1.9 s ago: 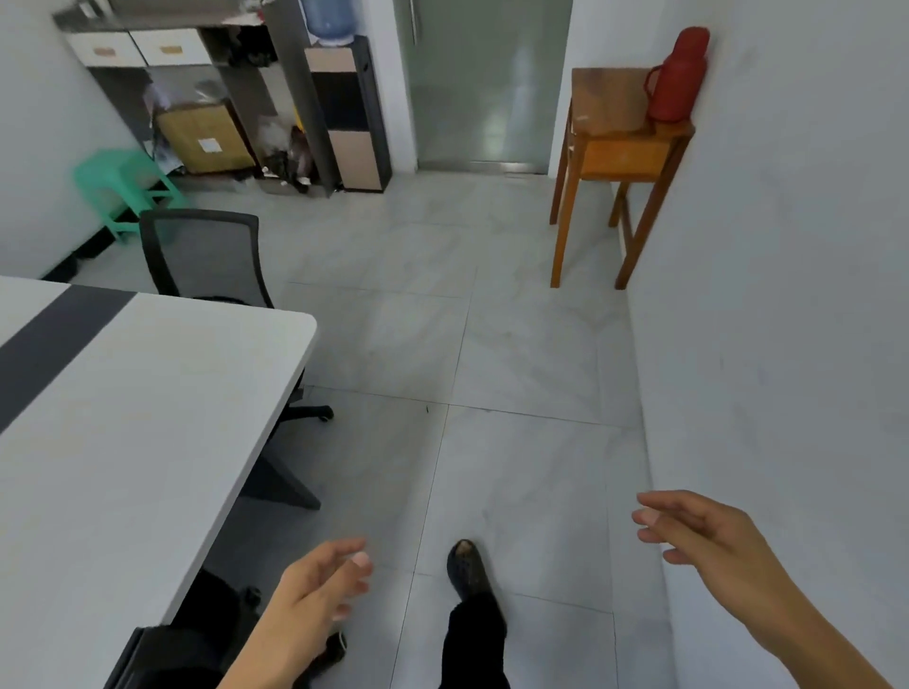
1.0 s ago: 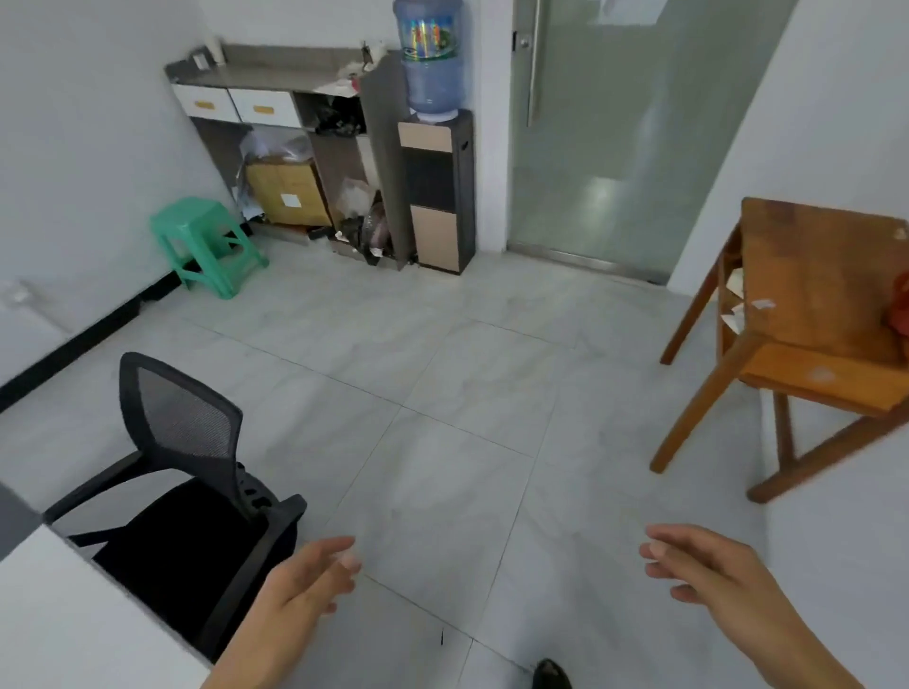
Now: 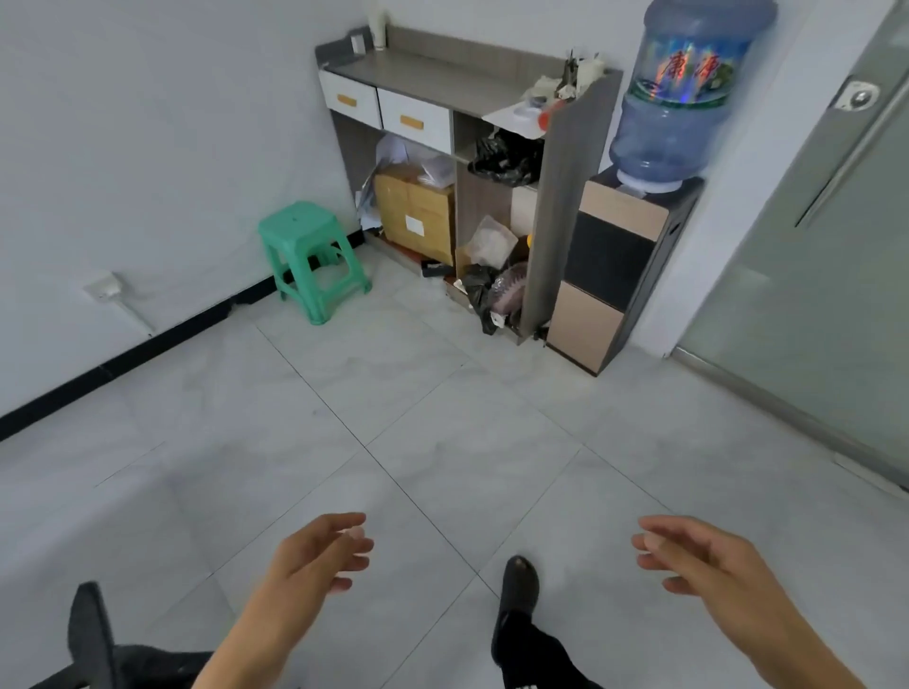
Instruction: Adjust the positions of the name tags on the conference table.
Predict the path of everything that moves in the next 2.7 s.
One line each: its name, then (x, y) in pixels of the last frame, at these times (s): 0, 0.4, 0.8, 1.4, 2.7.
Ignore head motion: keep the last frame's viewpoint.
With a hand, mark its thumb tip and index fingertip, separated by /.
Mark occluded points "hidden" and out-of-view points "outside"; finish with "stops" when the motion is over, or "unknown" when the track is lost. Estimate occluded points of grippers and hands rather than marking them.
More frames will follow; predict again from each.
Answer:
left hand: (354, 533)/(371, 522) (327, 327)/(333, 323) (284, 219)/(290, 220) (296, 143)/(302, 141) outside
right hand: (645, 540)/(635, 527) (505, 262)/(497, 258) (426, 195)/(423, 193) (404, 131)/(403, 131) (32, 169)/(26, 170)

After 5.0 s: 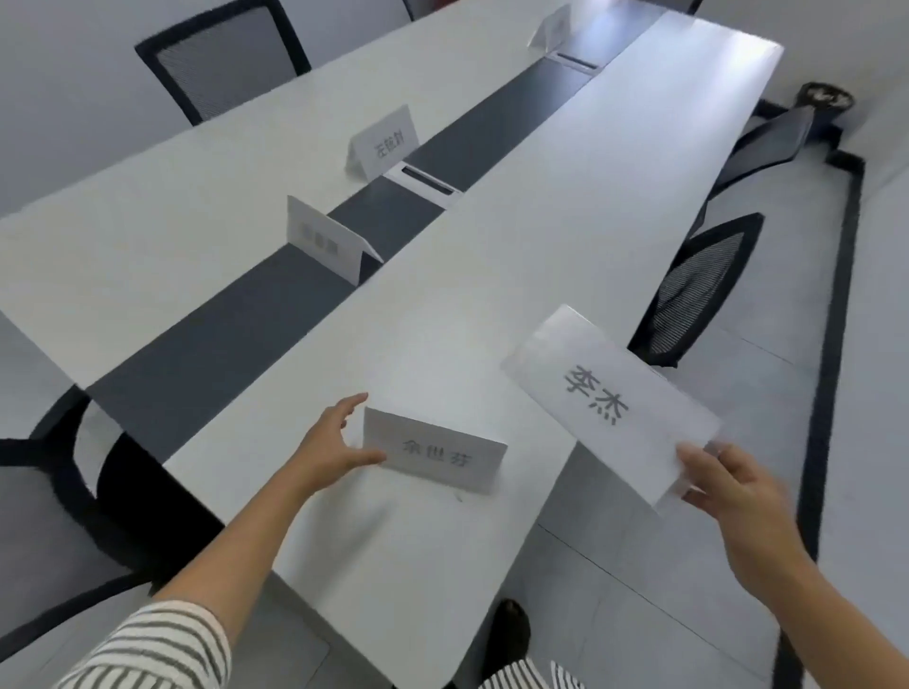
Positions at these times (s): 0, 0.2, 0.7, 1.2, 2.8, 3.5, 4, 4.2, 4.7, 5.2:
name tag reading 李杰: (611, 402) (657, 462) (709, 481) outside (760, 135) (703, 138) (663, 140) (668, 142) (674, 142) (703, 120)
name tag reading 余世芬: (433, 450) (433, 446) (454, 412) (714, 441) (612, 213) (525, 217) (507, 212) (483, 207) (473, 207) (487, 185)
left hand: (388, 453)/(369, 395) (401, 444)/(402, 403) (429, 376)/(426, 374) (641, 412)/(659, 412) (615, 202)/(598, 215) (520, 210)/(508, 208) (509, 199)/(499, 185) (486, 192)/(478, 181) (481, 186)/(471, 176) (528, 144)/(516, 143)
right hand: (687, 450)/(666, 440) (726, 523)/(704, 523) (791, 534)/(753, 531) outside (795, 114)/(784, 118) unknown

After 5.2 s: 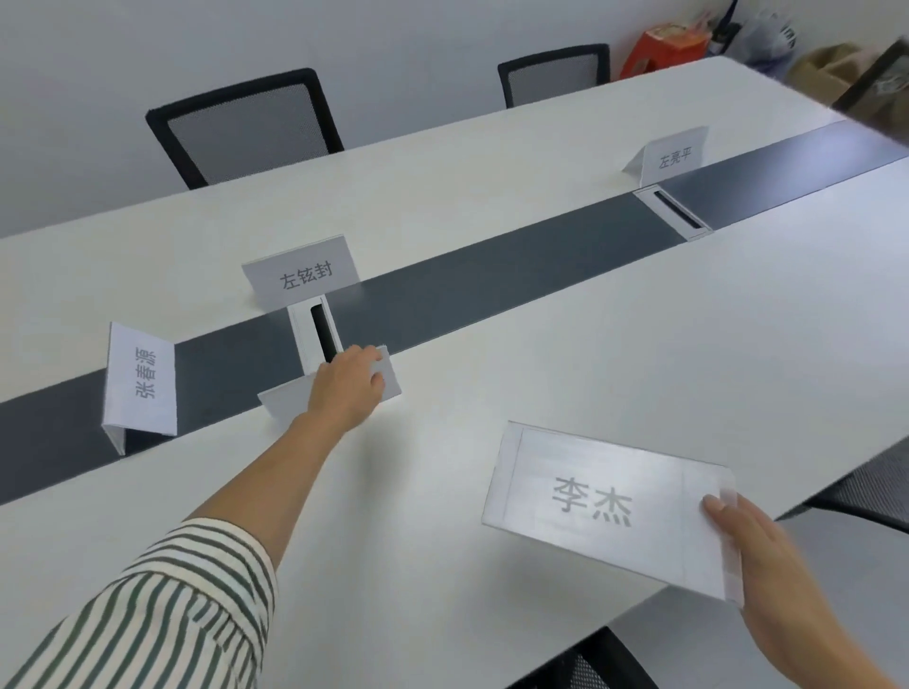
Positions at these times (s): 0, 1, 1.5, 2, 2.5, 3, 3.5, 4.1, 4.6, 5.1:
name tag reading 李杰: (614, 511) outside outside outside outside (860, 272) (764, 233) (767, 229) (799, 208) (801, 217)
name tag reading 余世芬: (331, 388) (353, 382) stops
left hand: (376, 369)/(377, 353) outside outside outside outside (884, 259)/(861, 248) (771, 224)/(758, 212) (773, 220)/(759, 208) (820, 206)/(798, 200) outside
right hand: (703, 487)/(666, 497) outside outside outside outside (904, 272)/(897, 255) (894, 277)/(886, 265) (896, 274)/(884, 266) (897, 272)/(888, 258) outside

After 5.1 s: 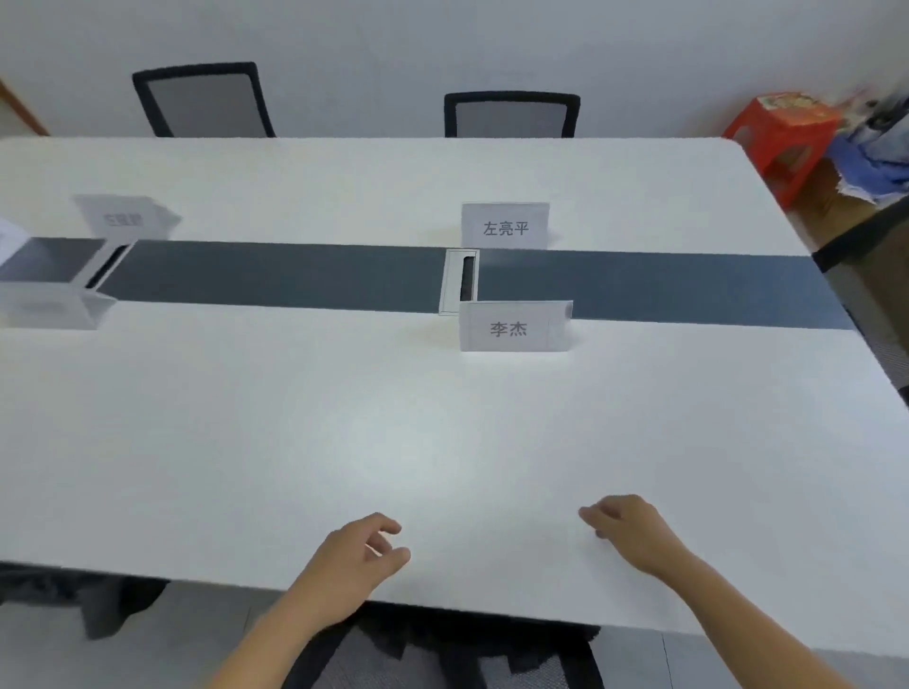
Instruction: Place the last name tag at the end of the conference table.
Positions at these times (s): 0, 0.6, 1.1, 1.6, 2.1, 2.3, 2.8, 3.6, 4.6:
left hand: (409, 548)/(406, 532) outside outside outside outside unknown
right hand: (583, 511)/(597, 537) outside outside outside outside outside outside outside outside

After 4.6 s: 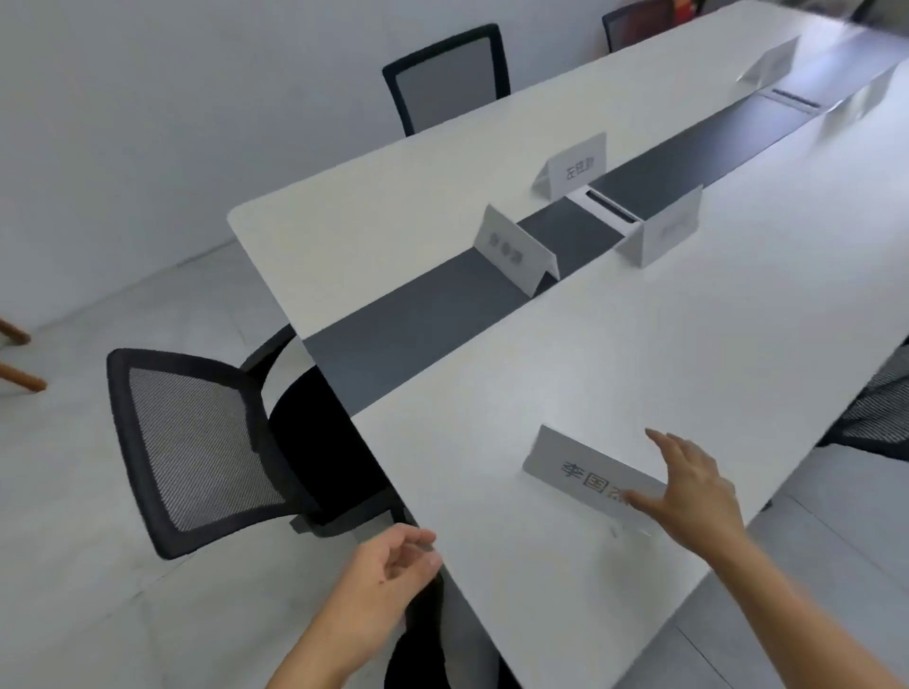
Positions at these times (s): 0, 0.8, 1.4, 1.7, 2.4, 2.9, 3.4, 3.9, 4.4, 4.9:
name tag reading 李国杰: (596, 480) (661, 596) outside outside outside outside outside outside outside outside
left hand: (440, 558)/(444, 544) (522, 481)/(529, 475) outside outside outside outside outside outside outside outside
right hand: (623, 492)/(649, 434) (750, 628)/(739, 638) outside outside outside outside outside outside outside outside

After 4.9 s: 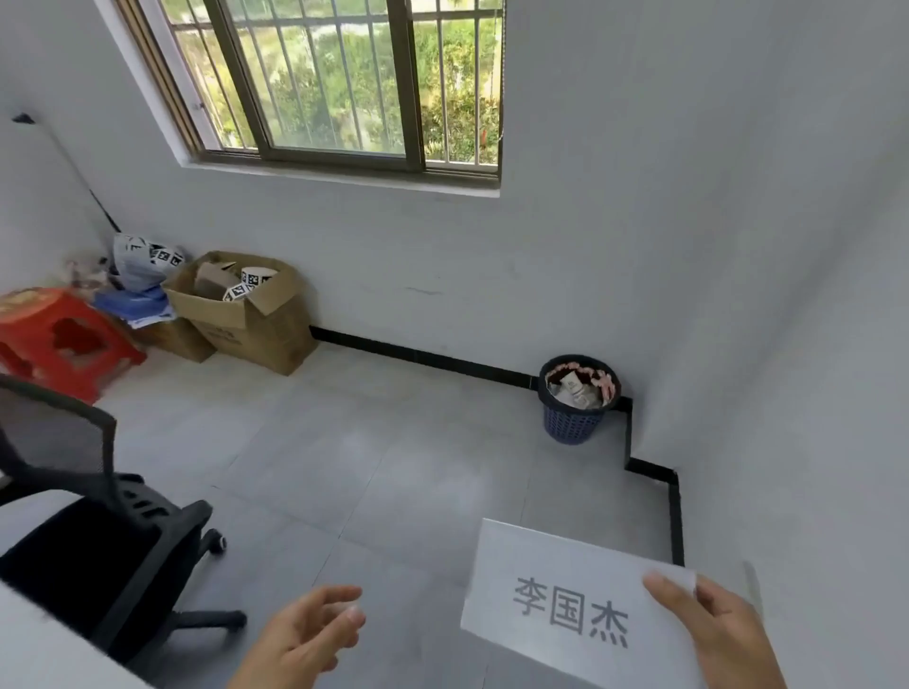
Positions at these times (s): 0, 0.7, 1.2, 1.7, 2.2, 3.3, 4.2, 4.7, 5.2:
name tag reading 李国杰: (578, 608) (364, 313) (271, 259) (109, 257) outside outside outside outside outside
left hand: (360, 618)/(364, 605) (256, 373)/(255, 372) (194, 311)/(190, 320) (81, 326)/(79, 332) outside outside outside stops
right hand: (642, 579)/(640, 600) (391, 291)/(386, 294) (287, 244)/(285, 247) (102, 240)/(116, 253) outside outside outside outside outside

